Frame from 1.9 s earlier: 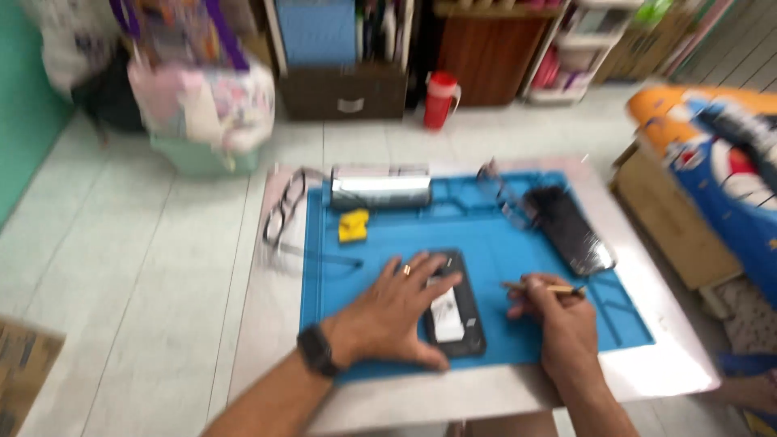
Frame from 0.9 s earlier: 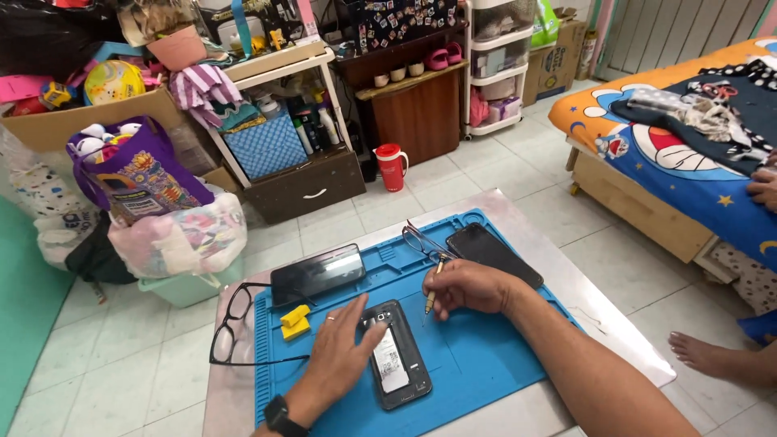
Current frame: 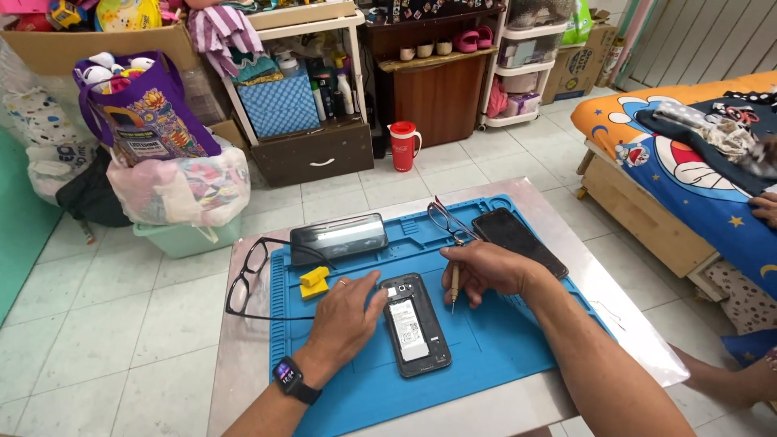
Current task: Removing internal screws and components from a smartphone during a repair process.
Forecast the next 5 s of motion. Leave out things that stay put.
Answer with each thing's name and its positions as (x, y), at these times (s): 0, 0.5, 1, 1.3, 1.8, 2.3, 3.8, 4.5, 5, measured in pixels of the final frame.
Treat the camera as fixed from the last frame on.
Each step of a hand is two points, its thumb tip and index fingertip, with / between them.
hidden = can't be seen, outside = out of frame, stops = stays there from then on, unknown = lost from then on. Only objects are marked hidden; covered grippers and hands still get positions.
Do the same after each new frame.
left hand: (385, 295)/(378, 273) (377, 285)/(374, 274) (379, 289)/(376, 275) (382, 303)/(379, 286) stops

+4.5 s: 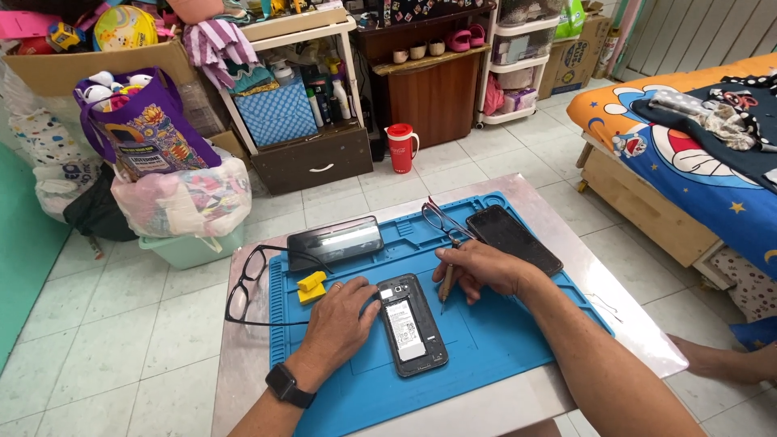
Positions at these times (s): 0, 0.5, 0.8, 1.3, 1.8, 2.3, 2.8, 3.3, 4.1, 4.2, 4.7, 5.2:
gold precision screwdriver: (448, 277) (448, 277) (449, 276) (449, 276) (448, 275) (448, 276) (449, 280) (431, 221) (418, 237) (418, 236) (430, 233) (461, 327)
right hand: (437, 251)/(435, 284) (437, 251)/(434, 284) (436, 252)/(434, 285) (436, 251)/(435, 285) (436, 250)/(434, 284) (435, 251)/(436, 288) (441, 259)/(441, 277) (430, 211)/(421, 218) (409, 232)/(411, 236) (409, 232)/(410, 237) (423, 222)/(423, 230) (461, 314)/(457, 322)

